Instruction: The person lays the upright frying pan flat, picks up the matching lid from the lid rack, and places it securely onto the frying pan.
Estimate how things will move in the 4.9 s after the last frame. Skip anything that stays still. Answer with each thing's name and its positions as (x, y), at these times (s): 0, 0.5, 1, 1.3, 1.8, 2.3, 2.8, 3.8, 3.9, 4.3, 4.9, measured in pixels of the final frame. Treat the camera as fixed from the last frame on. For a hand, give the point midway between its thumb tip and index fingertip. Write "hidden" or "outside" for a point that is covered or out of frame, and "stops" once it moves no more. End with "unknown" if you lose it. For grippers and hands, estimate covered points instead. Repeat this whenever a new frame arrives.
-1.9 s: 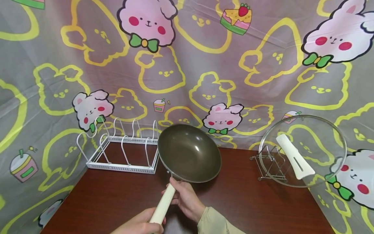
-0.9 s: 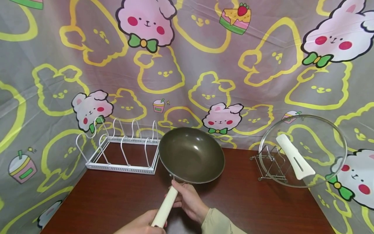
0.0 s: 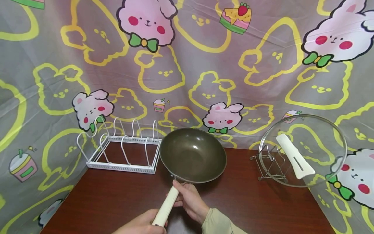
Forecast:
right hand: (172, 186) (173, 187) (172, 187) (173, 188) (173, 189) (173, 189) (173, 188) (172, 188) (172, 188) (172, 191) (187, 185)

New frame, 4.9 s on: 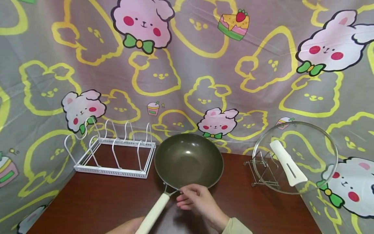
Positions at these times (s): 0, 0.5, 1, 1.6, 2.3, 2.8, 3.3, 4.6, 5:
right hand: (180, 191) (224, 163) (266, 146) (293, 153) (292, 159) (287, 162) stops

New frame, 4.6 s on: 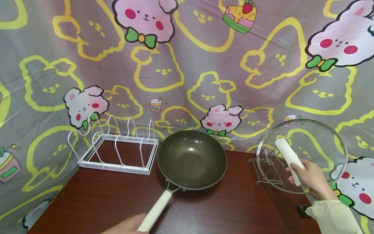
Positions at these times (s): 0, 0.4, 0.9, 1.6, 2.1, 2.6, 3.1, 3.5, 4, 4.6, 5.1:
glass lid with cream handle: (301, 156) (301, 156) (302, 155) (310, 150) (315, 148) (318, 145) (321, 141) (321, 139) (319, 139) (310, 140) (306, 142)
right hand: (293, 163) (293, 162) (293, 161) (300, 157) (303, 155) (307, 153) (308, 151) (309, 148) (305, 147) (299, 148) (296, 149)

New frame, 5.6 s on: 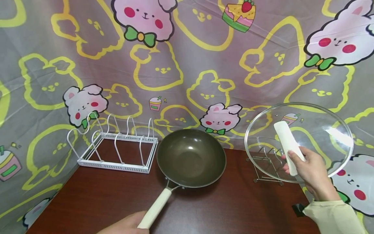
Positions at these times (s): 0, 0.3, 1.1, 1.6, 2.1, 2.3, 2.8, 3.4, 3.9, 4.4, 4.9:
glass lid with cream handle: (297, 143) (292, 144) (275, 147) (267, 149) (261, 152) (258, 153) (252, 155) (247, 155) (244, 156) (242, 157) (240, 158)
left hand: (151, 232) (152, 232) (151, 232) (152, 232) (152, 232) (152, 232) (152, 231) (152, 231) (152, 230) (147, 226) (140, 223)
right hand: (289, 150) (285, 150) (270, 151) (263, 154) (258, 157) (255, 158) (249, 159) (244, 159) (241, 159) (240, 160) (239, 161)

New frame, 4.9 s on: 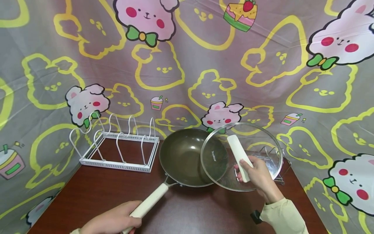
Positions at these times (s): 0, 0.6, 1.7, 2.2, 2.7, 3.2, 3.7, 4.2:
glass lid with cream handle: (241, 157) (240, 158) (238, 158) (236, 159) (235, 159) (233, 158) (232, 158) (230, 159)
left hand: (142, 221) (138, 217) (137, 204) stops
right hand: (240, 160) (238, 161) (237, 161) (235, 161) (234, 160) (232, 159) (230, 159) (229, 159)

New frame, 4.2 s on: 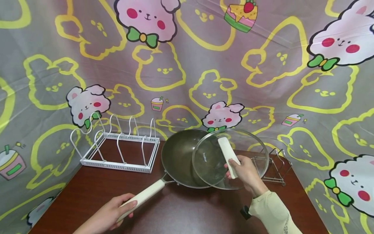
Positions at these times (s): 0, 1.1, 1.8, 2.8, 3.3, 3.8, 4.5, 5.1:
glass lid with cream handle: (230, 159) (226, 159) (224, 159) (221, 160) (220, 160) (217, 160) (213, 160) (211, 159)
right hand: (229, 160) (225, 161) (223, 160) (219, 160) (218, 161) (216, 161) (212, 160) (209, 160)

